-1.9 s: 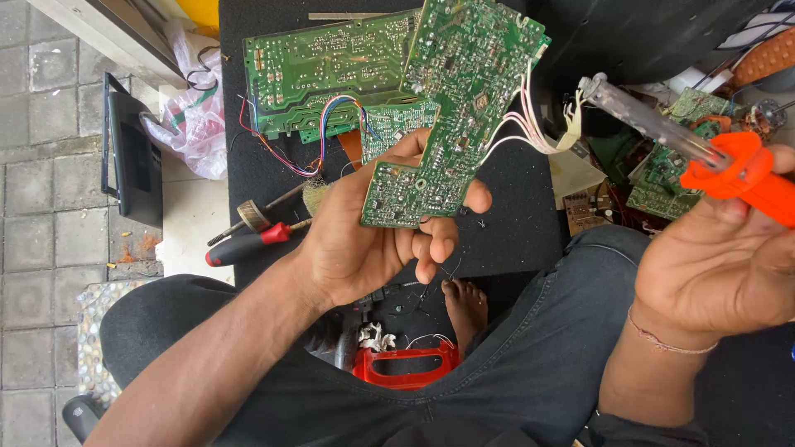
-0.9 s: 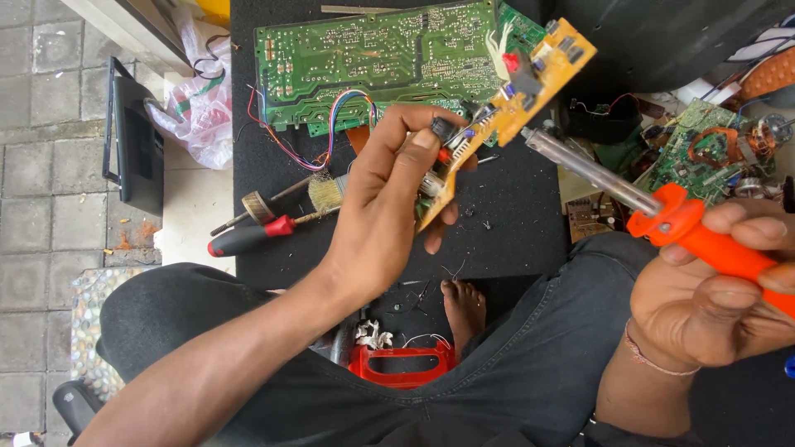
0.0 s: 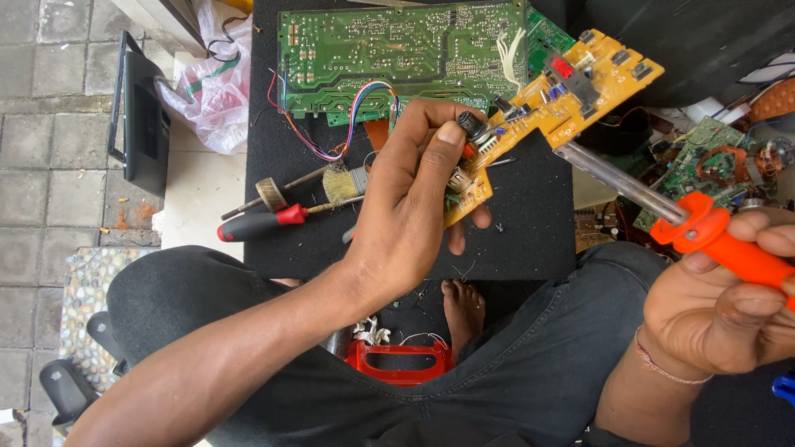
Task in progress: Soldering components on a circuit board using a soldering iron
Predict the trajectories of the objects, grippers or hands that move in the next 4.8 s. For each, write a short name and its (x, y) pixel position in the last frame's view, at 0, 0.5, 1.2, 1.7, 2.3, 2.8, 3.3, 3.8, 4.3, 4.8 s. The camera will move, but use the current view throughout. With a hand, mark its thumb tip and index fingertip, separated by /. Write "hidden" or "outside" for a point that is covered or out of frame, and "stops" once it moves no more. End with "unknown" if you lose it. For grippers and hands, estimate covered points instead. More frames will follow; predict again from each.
green and yellow notched circuit board: (543, 112) (528, 119) (525, 123) (527, 126) (528, 128) (533, 131) stops
orange-handled soldering iron: (698, 227) (663, 236) (653, 242) (651, 246) (645, 244) (647, 251) (656, 252) stops
left hand: (455, 128)/(474, 132) (467, 149)/(482, 170) (474, 159)/(503, 215) (472, 157)/(471, 177) (465, 150)/(466, 171) (469, 168)/(464, 182) (470, 178)/(468, 183) stops
right hand: (771, 301)/(765, 244) (720, 309)/(739, 296) (702, 319)/(729, 300) (701, 317)/(722, 295) (703, 320)/(691, 302) (714, 317)/(684, 288) (725, 311)/(716, 313) (707, 311)/(714, 314) (716, 311)/(695, 292) (710, 312)/(710, 309)

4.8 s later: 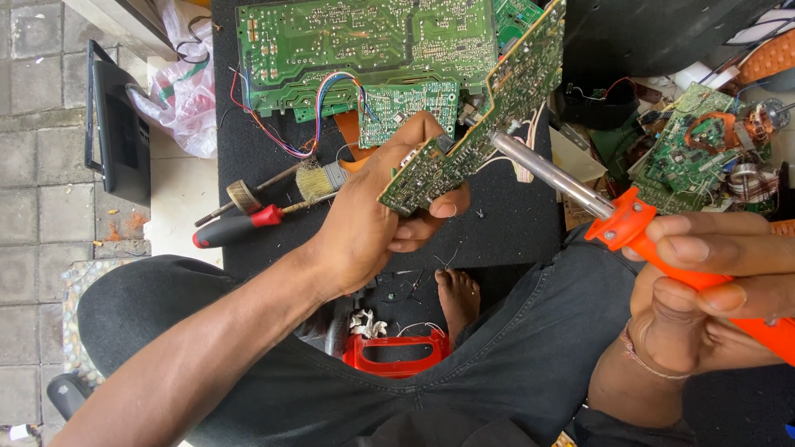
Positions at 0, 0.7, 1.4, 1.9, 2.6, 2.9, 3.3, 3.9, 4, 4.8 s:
left hand: (436, 160)/(430, 168) (417, 135)/(427, 158) (428, 156)/(421, 166) (429, 145)/(423, 162) (431, 146)/(431, 161) (440, 152)/(434, 199) (433, 146)/(430, 187) (436, 156)/(431, 186) (431, 167)/(426, 166) (420, 132)/(428, 152)
right hand: (687, 287)/(690, 283) (684, 291)/(698, 286) (671, 300)/(682, 291) (664, 299)/(670, 289) (717, 294)/(709, 284) (693, 297)/(705, 279) (697, 299)/(682, 277) (661, 297)/(689, 297) (658, 293)/(684, 292) (670, 280)/(679, 254)

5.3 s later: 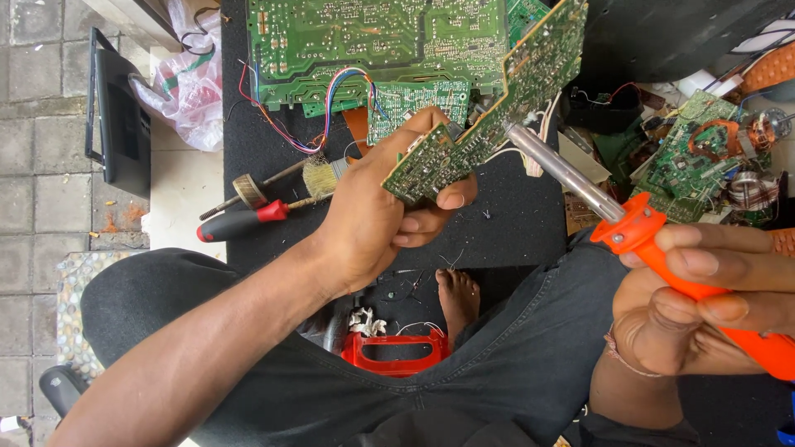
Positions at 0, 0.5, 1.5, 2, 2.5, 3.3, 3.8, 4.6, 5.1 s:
green and yellow notched circuit board: (508, 103) (515, 106) (523, 111) (526, 113) (521, 112) (523, 112) (521, 112) (511, 101) (511, 102)
orange-handled soldering iron: (637, 228) (643, 231) (656, 232) (661, 234) (657, 228) (659, 229) (659, 229) (634, 224) (634, 225)
left hand: (433, 154)/(436, 158) (445, 148)/(435, 165) (442, 144)/(441, 155) (442, 141)/(442, 158) (444, 139)/(440, 156) (442, 140)/(442, 154) (443, 142)/(441, 154) (438, 131)/(426, 153) (439, 133)/(424, 155)
right hand: (683, 299)/(700, 285) (690, 306)/(708, 289) (729, 299)/(719, 286) (721, 300)/(748, 303) (719, 293)/(741, 294) (722, 293)/(747, 291) (719, 292)/(749, 289) (686, 293)/(691, 279) (679, 295)/(688, 278)

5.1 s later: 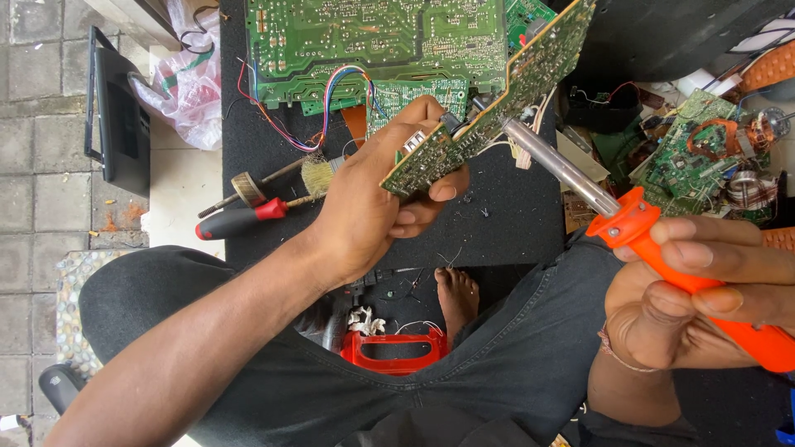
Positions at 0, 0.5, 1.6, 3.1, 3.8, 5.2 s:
green and yellow notched circuit board: (509, 99) (508, 100) (502, 96) (498, 97) (492, 95) (524, 107)
orange-handled soldering iron: (632, 222) (635, 225) (621, 227) (616, 226) (603, 225) (655, 227)
left hand: (438, 130)/(422, 152) (440, 141)/(428, 153) (432, 134)/(420, 150) (421, 117)/(427, 153) (426, 147)/(430, 154) (421, 143)/(422, 175)
right hand: (677, 292)/(687, 276) (678, 295)/(703, 289) (657, 283)/(660, 284) (644, 266)/(665, 274) (646, 273)/(665, 307) (693, 282)/(698, 291)

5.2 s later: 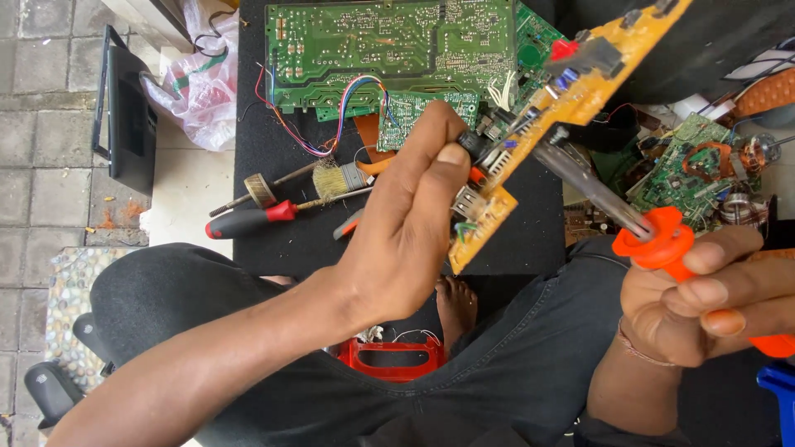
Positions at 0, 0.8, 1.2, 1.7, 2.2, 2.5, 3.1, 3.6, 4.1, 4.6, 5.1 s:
green and yellow notched circuit board: (553, 118) (571, 129) (566, 126) (561, 122) (528, 105) (527, 103) (526, 102) (519, 104) (522, 105) stops
orange-handled soldering iron: (658, 240) (680, 209) (675, 207) (671, 205) (662, 212) (650, 213) (650, 213) (640, 214) (644, 217) stops
left hand: (454, 147)/(450, 178) (463, 177)/(462, 186) (461, 175)/(461, 184) (457, 163)/(464, 177) (450, 152)/(441, 174) (451, 136)/(444, 168) (452, 144)/(445, 159) (449, 127)/(445, 159) (452, 141)/(450, 192) (452, 136)/(450, 163) (453, 133)/(451, 158)
right hand: (694, 293)/(699, 302) (705, 255)/(739, 251) (731, 264)/(711, 263) (729, 261)/(695, 269) (691, 268)/(692, 279) (675, 271)/(690, 282) (669, 260)/(705, 282) (674, 263)/(707, 286) (677, 267)/(712, 278) (688, 267)/(718, 281) (682, 265)/(721, 289)

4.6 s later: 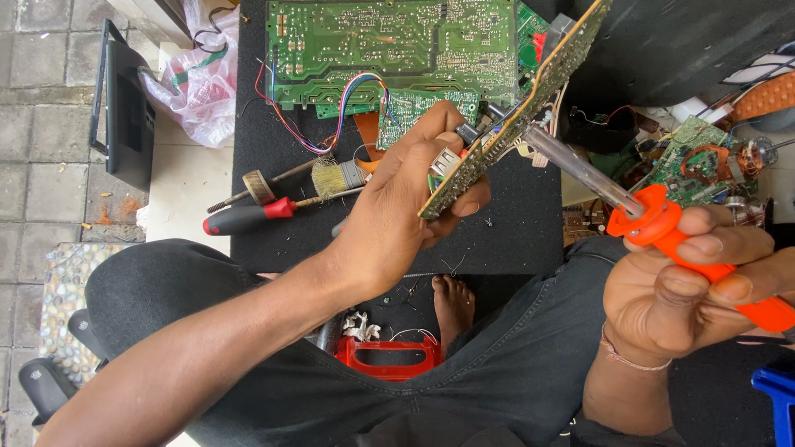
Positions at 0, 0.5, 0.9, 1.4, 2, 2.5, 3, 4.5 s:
right hand: (688, 269)/(717, 284) (681, 268)/(719, 292) (670, 275)/(693, 283) (701, 275)/(726, 295) (659, 267)/(679, 274) (674, 270)/(709, 289) (703, 264)/(735, 280) (665, 269)/(699, 270)

